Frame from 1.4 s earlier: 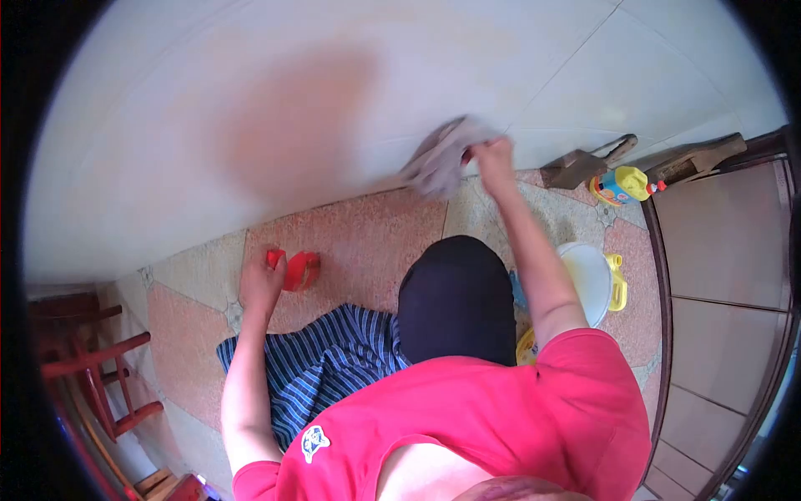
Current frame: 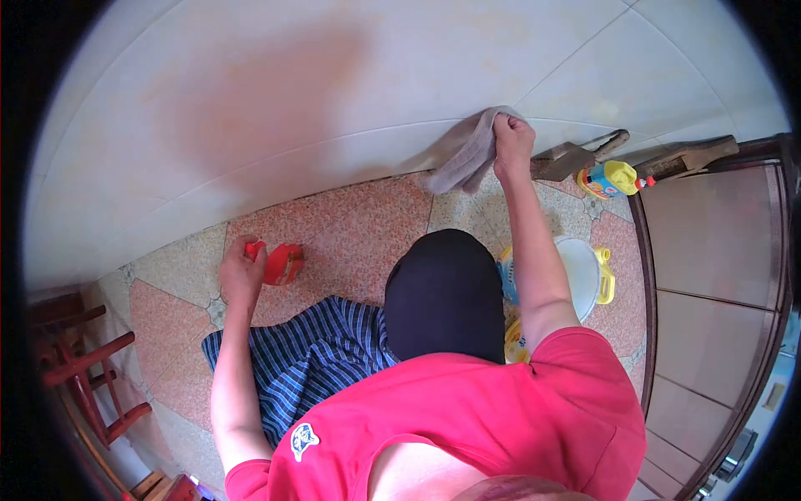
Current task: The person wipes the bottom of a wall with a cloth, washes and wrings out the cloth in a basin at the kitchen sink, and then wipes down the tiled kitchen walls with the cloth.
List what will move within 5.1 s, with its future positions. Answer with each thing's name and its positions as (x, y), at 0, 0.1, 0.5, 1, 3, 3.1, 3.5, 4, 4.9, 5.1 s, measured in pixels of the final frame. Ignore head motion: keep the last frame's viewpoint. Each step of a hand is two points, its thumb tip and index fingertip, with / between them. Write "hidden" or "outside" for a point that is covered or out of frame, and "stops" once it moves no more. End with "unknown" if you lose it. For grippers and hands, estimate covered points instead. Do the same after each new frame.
grey cloth: (471, 153) (469, 152) (480, 132) (476, 142) (261, 185) (246, 198) (351, 194) (423, 188) (389, 233) (389, 233)
red spray bottle: (278, 263) (278, 263) (277, 262) (277, 263) (239, 273) (237, 279) (243, 274) (240, 252) (252, 270) (252, 270)
left hand: (261, 249)/(253, 241) (259, 250)/(251, 241) (260, 248)/(250, 240) (259, 249)/(251, 241) (231, 269)/(224, 257) (227, 269)/(220, 259) (233, 263)/(224, 254) (241, 257)/(235, 250) (243, 252)/(234, 241) (241, 252)/(233, 241)
right hand: (496, 112)/(488, 117) (499, 107)/(492, 114) (502, 97)/(495, 107) (500, 91)/(491, 95) (213, 171)/(208, 188) (224, 209)/(202, 199) (347, 196)/(345, 199) (428, 190)/(428, 190) (357, 169)/(364, 173) (354, 169)/(362, 173)

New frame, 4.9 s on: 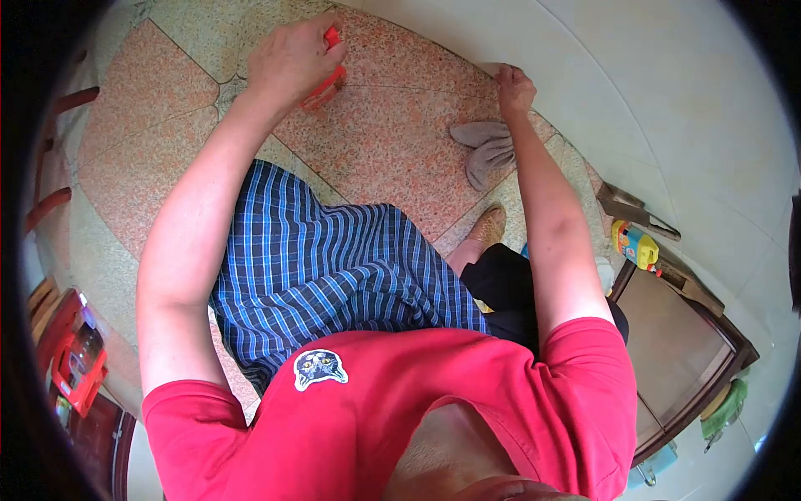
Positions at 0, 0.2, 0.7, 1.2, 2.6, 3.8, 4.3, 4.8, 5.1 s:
red spray bottle: (328, 80) (327, 79) (331, 77) (328, 76) (321, 77) (321, 78) (319, 80) (318, 51) (293, 89)
left hand: (339, 47)/(332, 24) (336, 44)/(329, 23) (340, 42)/(336, 20) (338, 41)/(333, 19) (329, 44)/(323, 24) (325, 47)/(318, 30) (323, 51)/(316, 34) (316, 54)/(311, 36) (291, 53)/(287, 35)
right hand: (502, 66)/(500, 74) (502, 64)/(500, 73) (526, 62)/(513, 65) (526, 62)/(512, 64) (414, 1)/(418, 16) (402, 31)/(409, 28) (402, 23)/(406, 30) (430, 95)/(426, 74) (485, 159)/(476, 129)

